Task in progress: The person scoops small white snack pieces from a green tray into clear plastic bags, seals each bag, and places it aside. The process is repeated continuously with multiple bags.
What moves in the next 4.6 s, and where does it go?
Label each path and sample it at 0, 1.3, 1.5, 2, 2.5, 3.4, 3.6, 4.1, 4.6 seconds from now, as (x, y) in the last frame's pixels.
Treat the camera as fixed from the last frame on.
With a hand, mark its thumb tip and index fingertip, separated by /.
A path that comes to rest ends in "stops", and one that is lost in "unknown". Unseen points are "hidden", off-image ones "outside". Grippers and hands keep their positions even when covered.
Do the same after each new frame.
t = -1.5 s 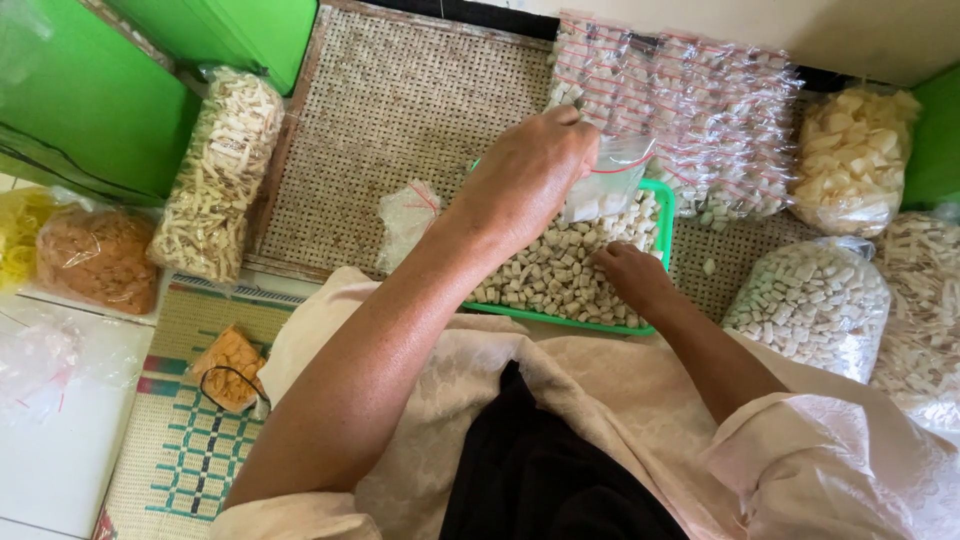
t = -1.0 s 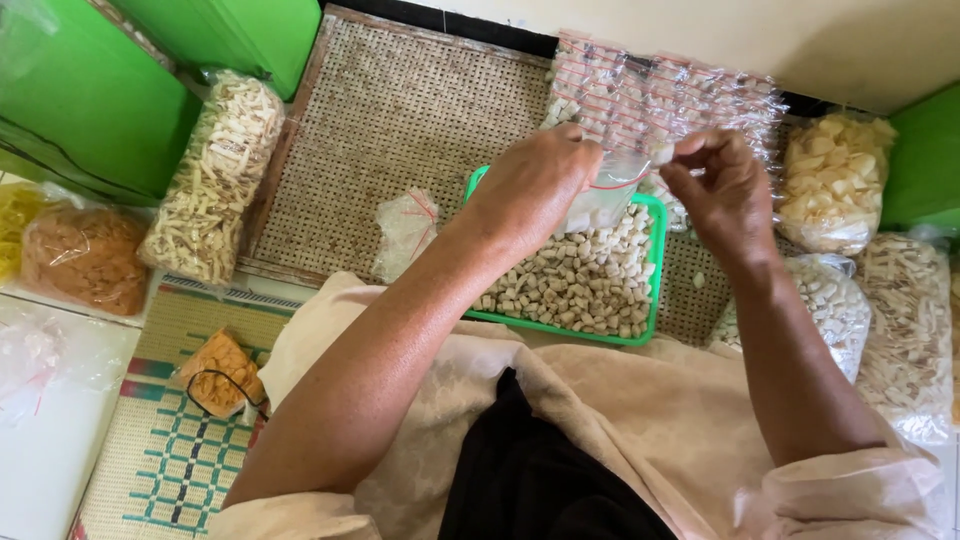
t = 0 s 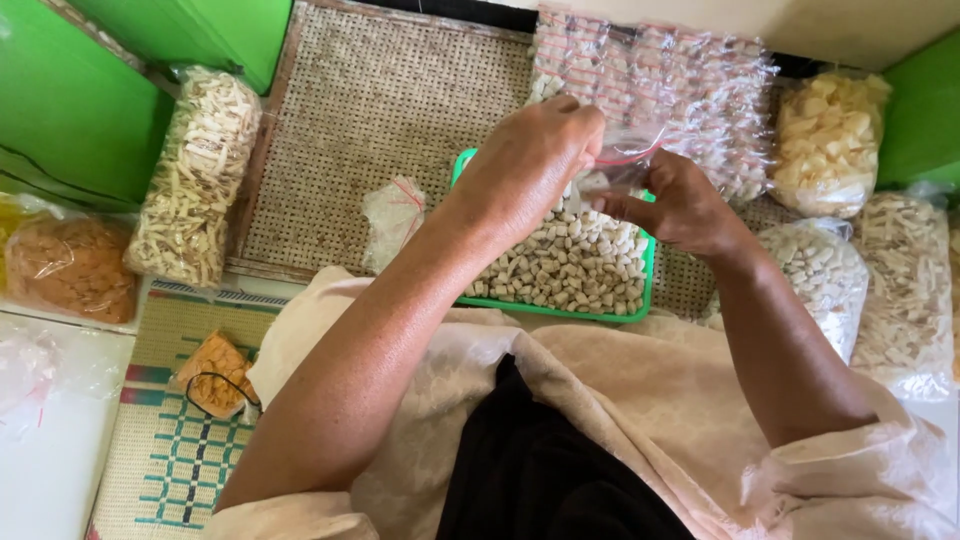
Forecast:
small clear zip bag with red seal: (618, 168) (603, 157) (603, 158) (597, 161) (598, 161) (600, 187) (597, 187) (613, 168) (604, 161)
left hand: (579, 156)/(581, 164) (565, 148)/(569, 159) (554, 152)/(568, 157) (553, 156)/(559, 162) (550, 159)/(564, 166) (586, 181)/(586, 155) (613, 193)/(584, 168) (566, 161)/(580, 165) (562, 161)/(567, 169)
right hand: (593, 209)/(582, 179) (590, 262)/(590, 247) (591, 255)/(592, 248) (595, 224)/(589, 209) (605, 226)/(602, 222) (615, 149)/(609, 152) (609, 166)/(604, 144) (610, 188)/(603, 168) (654, 240)/(648, 229)

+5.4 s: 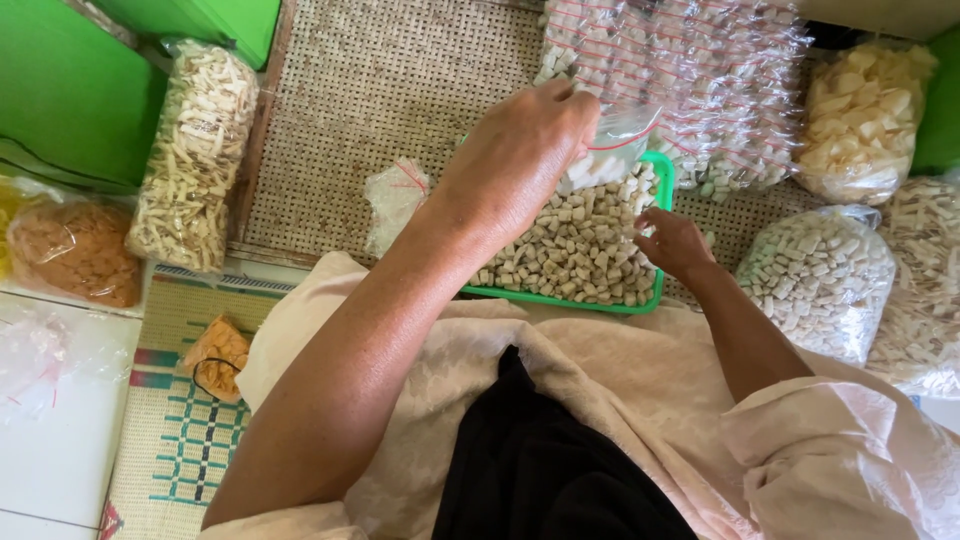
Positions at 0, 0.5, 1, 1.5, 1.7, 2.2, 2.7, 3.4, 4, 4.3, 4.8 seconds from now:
small clear zip bag with red seal: (612, 148) (601, 156) (599, 176) (593, 181) (592, 179) (586, 171) (594, 132) (578, 120) (594, 136) (599, 151) (592, 145)
small white snack piece: (645, 228) (681, 94) (609, 142) hidden hidden hidden hidden hidden hidden hidden hidden
small white snack piece: hidden hidden hidden hidden hidden hidden hidden hidden (671, 68) (615, 106) hidden
left hand: (570, 149)/(575, 149) (556, 149)/(568, 158) (609, 190)/(590, 138) (558, 164)/(584, 137) (558, 159)/(579, 142) (582, 177)/(582, 139) (549, 135)/(550, 134) (531, 129)/(533, 126) (564, 129)/(557, 142) (571, 145)/(575, 138) (560, 131)/(569, 132)
right hand: (635, 237)/(637, 227) (680, 108)/(686, 74) (615, 143)/(609, 137) (612, 159)/(592, 150) (619, 153)/(601, 150) (605, 176)/(600, 151) (647, 115)/(641, 105) (612, 187)/(611, 180) (673, 78)/(686, 57) (623, 114)/(637, 93) (633, 142)/(644, 84)

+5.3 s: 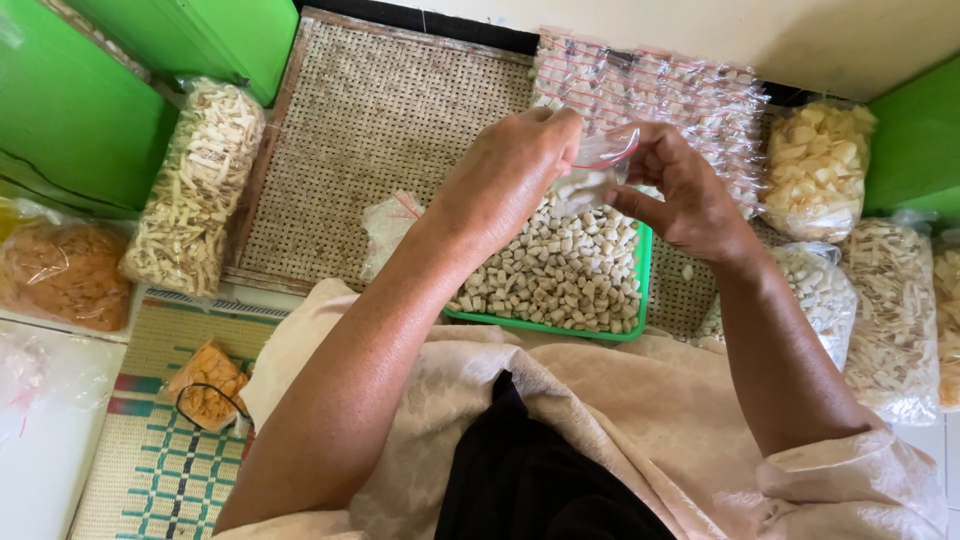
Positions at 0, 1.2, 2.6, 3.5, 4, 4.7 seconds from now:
small clear zip bag with red seal: (591, 174) (573, 168) (561, 190) (563, 213) (561, 173) (546, 174)
left hand: (560, 167)/(563, 172) (521, 166)/(532, 169) (538, 183)/(535, 184) (542, 202)/(554, 178) (520, 165)/(525, 170) (481, 174)/(503, 178)
right hand: (592, 197)/(607, 133) (611, 215)/(609, 210) (613, 152)/(625, 131) (579, 190)/(566, 187) (631, 155)/(620, 151) (568, 224)/(578, 218)

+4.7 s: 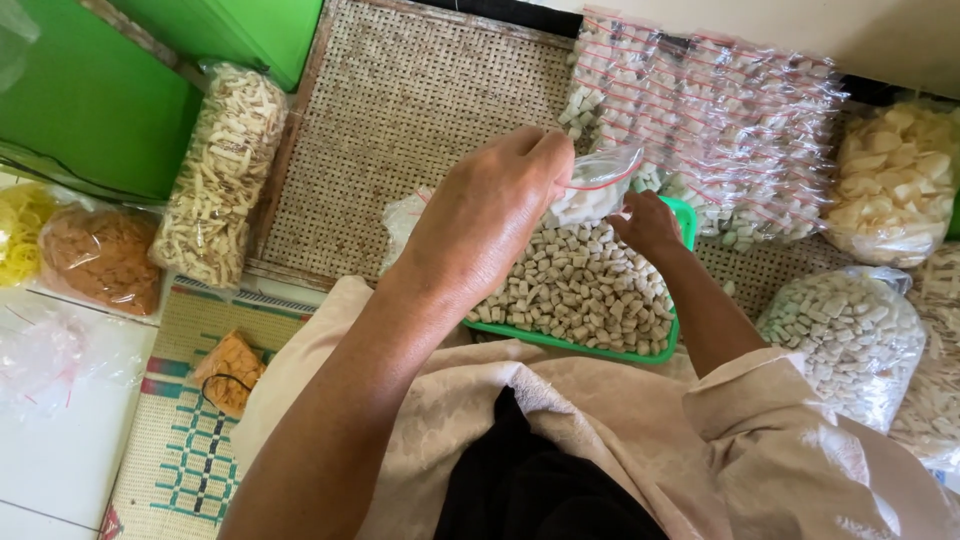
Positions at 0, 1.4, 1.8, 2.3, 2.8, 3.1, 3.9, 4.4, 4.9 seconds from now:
small clear zip bag with red seal: (595, 189) (606, 210) (613, 230) (602, 247) (592, 270) (590, 264) (599, 253) (578, 203) (585, 106)
small white snack piece: hidden hidden (653, 167) (628, 194) hidden hidden hidden hidden hidden
left hand: (521, 184)/(546, 194) (562, 198)/(579, 188) (589, 200)/(597, 198) (590, 198)/(604, 191) (616, 214)/(609, 196) (597, 197)/(599, 192) (598, 194)/(611, 191) (572, 181)/(598, 134) (473, 193)/(482, 151)
right hand: (609, 218)/(621, 212) (633, 186)/(640, 177) (664, 183)/(661, 148) (637, 202)/(635, 183) (629, 195)/(642, 196) (632, 202)/(643, 197) (635, 207)/(636, 192) (605, 181)/(598, 126) (614, 99)/(612, 97)

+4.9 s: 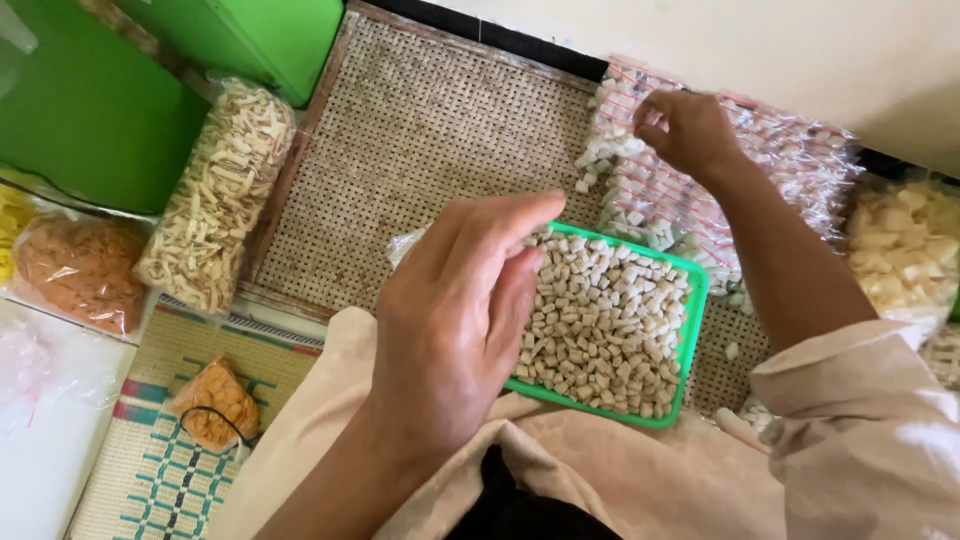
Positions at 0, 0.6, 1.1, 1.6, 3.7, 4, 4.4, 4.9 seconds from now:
small clear zip bag with red seal: (615, 135) (600, 153) (599, 159) (612, 128) stops
small clear zip bag with red seal: hidden hidden hidden hidden (431, 251) (451, 243) (524, 216) (652, 230)
left hand: (534, 242)/(552, 200) (525, 295)/(557, 263) (500, 363)/(507, 341) (385, 277)/(360, 254) (444, 279)/(440, 280) (451, 250)/(434, 235) (547, 207)/(523, 203) (673, 255)/(656, 218)
right hand: (639, 127)/(637, 126) (607, 154)/(604, 153) (612, 157)/(607, 139) (613, 151)/(605, 126) unknown

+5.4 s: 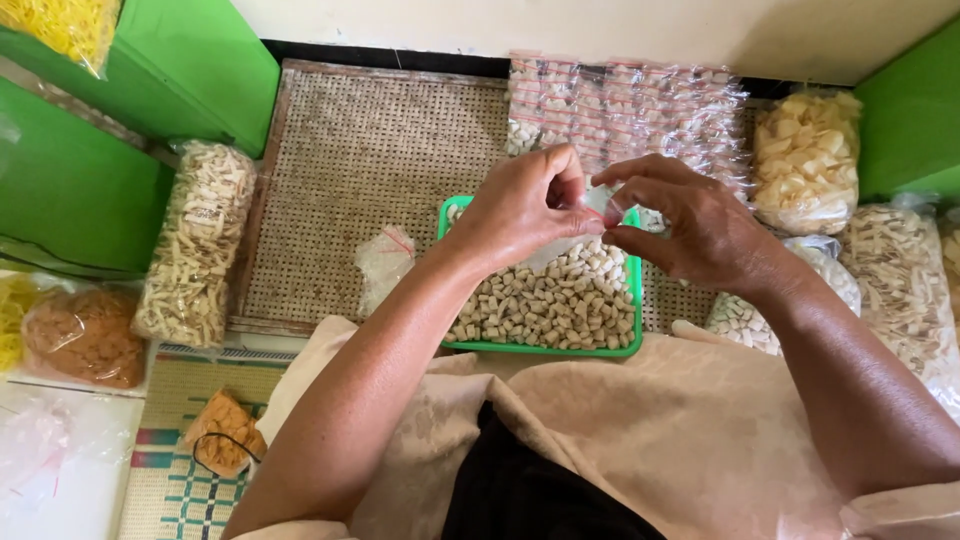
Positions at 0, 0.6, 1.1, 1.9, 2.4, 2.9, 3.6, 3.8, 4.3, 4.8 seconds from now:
small clear zip bag with red seal: (582, 219) (590, 208) (582, 231) (576, 247) (580, 261) (584, 229) (547, 200) (551, 199) (556, 200) (571, 210)
left hand: (600, 224)/(578, 202) (571, 237)/(577, 181) (550, 231)/(570, 220) (534, 232)/(552, 240) (559, 233)/(580, 236) (550, 233)/(558, 220) (497, 224)/(515, 207) (499, 223)/(515, 212) (503, 214)/(520, 216) (524, 210)/(543, 220)
right hand: (605, 234)/(610, 222) (613, 234)/(607, 224) (601, 233)/(584, 226) (607, 254)/(599, 248) (591, 269)/(588, 265) (604, 239)/(575, 215) (608, 249)/(596, 233) (601, 253)/(596, 241) (583, 246)/(582, 238) (590, 190)/(595, 166)

